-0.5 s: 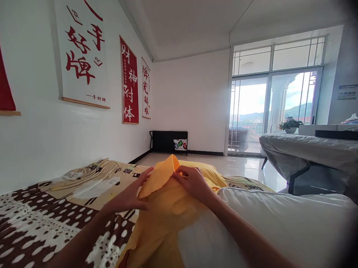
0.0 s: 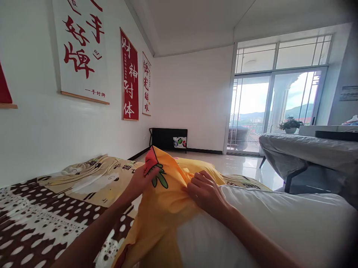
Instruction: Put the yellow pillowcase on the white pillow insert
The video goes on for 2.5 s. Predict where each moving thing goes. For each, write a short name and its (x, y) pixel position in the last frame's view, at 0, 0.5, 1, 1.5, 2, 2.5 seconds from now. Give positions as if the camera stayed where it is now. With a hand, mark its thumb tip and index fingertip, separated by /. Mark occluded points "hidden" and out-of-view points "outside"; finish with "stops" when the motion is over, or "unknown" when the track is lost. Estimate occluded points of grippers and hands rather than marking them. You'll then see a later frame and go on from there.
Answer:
yellow pillowcase with carrot print: (161, 207) (161, 201) (166, 192) (170, 215) (167, 196) (171, 201)
white pillow insert: (263, 227) (263, 227) (263, 227) (252, 227) (258, 227) (287, 249)
left hand: (159, 169)/(157, 174) (153, 172)/(152, 170) (156, 162)/(153, 162) (158, 179)/(154, 179) (171, 165)/(169, 169) (144, 167)/(145, 173)
right hand: (183, 187)/(191, 197) (178, 175)/(176, 173) (189, 166)/(197, 165) (189, 196)/(192, 191) (195, 219)/(190, 214) unknown

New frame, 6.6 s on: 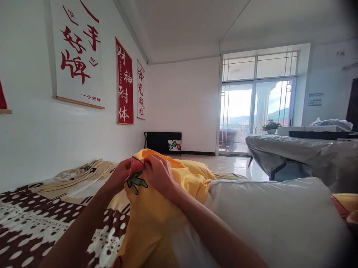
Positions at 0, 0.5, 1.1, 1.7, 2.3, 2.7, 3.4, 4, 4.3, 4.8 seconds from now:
yellow pillowcase with carrot print: (159, 205) (160, 204) (159, 199) (159, 196) (158, 197) (159, 195) (160, 194) (161, 196) (158, 200) (157, 172)
left hand: (143, 169)/(140, 169) (144, 158)/(139, 163) (143, 163)/(146, 163) (141, 157)/(138, 166) (142, 161)/(136, 164) (127, 152)/(125, 157) (148, 156)/(142, 158) (136, 163)/(136, 165) (125, 163)/(126, 162) (122, 146)/(119, 155)
right hand: (146, 163)/(145, 169) (143, 165)/(143, 169) (152, 159)/(147, 156) (164, 154)/(168, 161) (164, 153)/(168, 160) (168, 152)/(172, 160) (163, 153)/(169, 159) (186, 173)/(186, 178) (183, 189)/(184, 190) (192, 158)/(201, 156)

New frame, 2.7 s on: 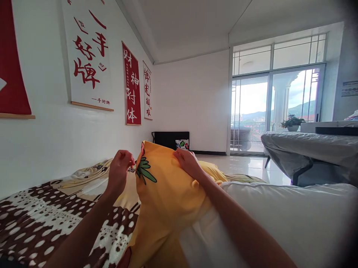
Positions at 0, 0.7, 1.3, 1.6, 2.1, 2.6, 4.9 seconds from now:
yellow pillowcase with carrot print: (165, 197) (166, 197) (167, 198) (164, 202) (164, 173) (159, 179) (156, 180)
left hand: (133, 153)/(131, 158) (154, 157)/(147, 159) (141, 164)/(142, 166) (131, 164)/(132, 163) (128, 147)/(126, 156) (132, 155)/(131, 162) unknown
right hand: (174, 153)/(179, 161) (169, 154)/(175, 160) (193, 175)/(194, 180) (191, 192)/(192, 192) (200, 159)/(210, 157) (214, 177)/(221, 173) (232, 178)/(234, 177)

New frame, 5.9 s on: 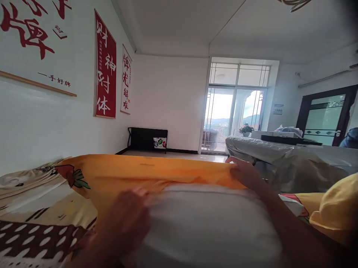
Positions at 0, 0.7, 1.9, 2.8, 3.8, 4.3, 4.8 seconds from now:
yellow pillowcase with carrot print: (126, 181) (123, 186) (136, 171) (113, 214) (127, 220) (126, 223) (121, 224)
white pillow insert: (207, 226) (211, 222) hidden (184, 203) (181, 202) stops
left hand: (137, 203)/(145, 190) (152, 182)/(156, 177) (134, 176)/(138, 176) (159, 243)/(161, 240) (161, 207)/(159, 207) (145, 197)/(140, 204) (150, 213)/(139, 223)
right hand: (234, 170)/(228, 167) (166, 227)/(163, 191) unknown

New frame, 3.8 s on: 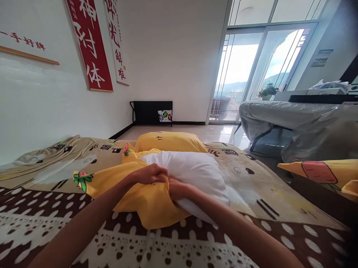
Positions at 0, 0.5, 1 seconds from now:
left hand: (167, 180)/(165, 181) (151, 171)/(146, 176) (157, 185)/(148, 192)
right hand: (165, 194)/(160, 191) (170, 200)/(176, 201) (177, 166)/(174, 161)

